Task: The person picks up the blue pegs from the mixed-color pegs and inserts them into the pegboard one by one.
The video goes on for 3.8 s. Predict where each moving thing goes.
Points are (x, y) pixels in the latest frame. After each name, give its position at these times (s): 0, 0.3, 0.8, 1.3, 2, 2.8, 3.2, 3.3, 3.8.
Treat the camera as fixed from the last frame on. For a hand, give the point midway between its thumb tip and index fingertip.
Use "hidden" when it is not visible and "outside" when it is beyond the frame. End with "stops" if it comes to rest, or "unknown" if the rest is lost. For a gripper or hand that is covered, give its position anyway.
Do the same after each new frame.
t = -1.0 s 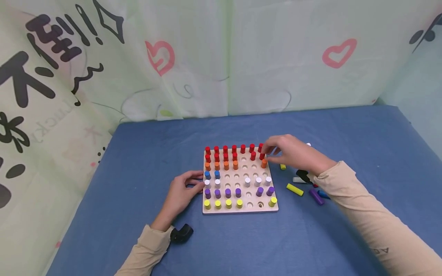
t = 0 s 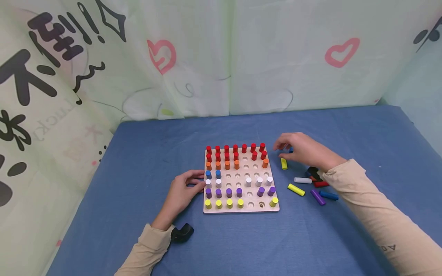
right hand: (282, 154) (284, 153) (287, 153) (288, 153) (293, 153) (292, 151) (290, 150) (290, 149) (288, 147)

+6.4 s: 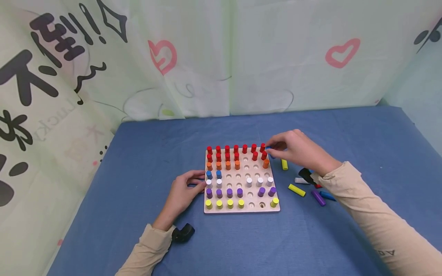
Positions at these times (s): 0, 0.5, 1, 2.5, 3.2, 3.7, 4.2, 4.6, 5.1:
blue peg: (269, 149) (262, 156) (256, 159) (241, 164) (235, 168) (231, 171) (229, 172) stops
right hand: (271, 151) (265, 153) (259, 156) (246, 162) (238, 167) (234, 169) (231, 171) (231, 172) (231, 175)

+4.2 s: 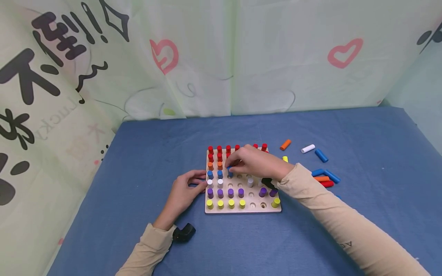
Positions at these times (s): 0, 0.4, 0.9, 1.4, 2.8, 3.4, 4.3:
right hand: (232, 171) (232, 172) (232, 175) (232, 174) (249, 166) (260, 164) (277, 168)

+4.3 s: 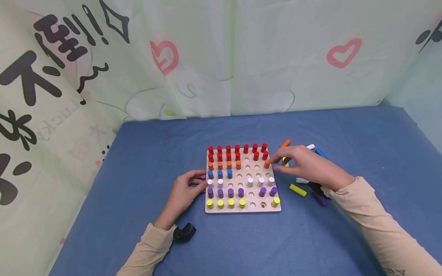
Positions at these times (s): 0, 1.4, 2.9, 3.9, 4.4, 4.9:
blue peg: (315, 172) (315, 172) (314, 172) (308, 170) (304, 169) (301, 167)
right hand: (277, 168) (303, 171) (311, 172) (309, 171) (306, 170) (302, 169)

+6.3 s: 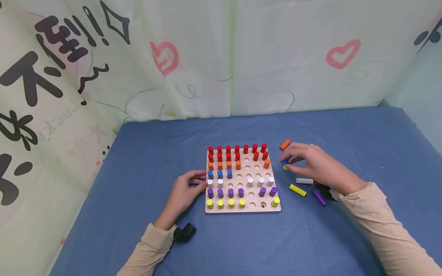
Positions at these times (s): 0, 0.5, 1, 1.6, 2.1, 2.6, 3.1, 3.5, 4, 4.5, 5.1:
blue peg: (285, 163) (280, 162) (274, 161) (267, 161) (261, 162) (254, 164) (251, 167) (246, 169) (243, 170) (240, 173) (239, 173)
right hand: (287, 166) (282, 166) (275, 165) (270, 166) (264, 166) (257, 168) (253, 170) (250, 172) (246, 173) (244, 174) (242, 174)

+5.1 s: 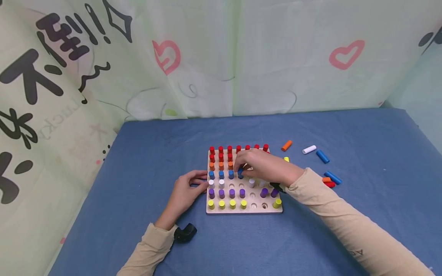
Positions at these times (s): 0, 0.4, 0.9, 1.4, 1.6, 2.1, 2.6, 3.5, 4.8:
right hand: (243, 175) (243, 174) (244, 176) (243, 175) (245, 174) (252, 173) (262, 173) (276, 172) (304, 176)

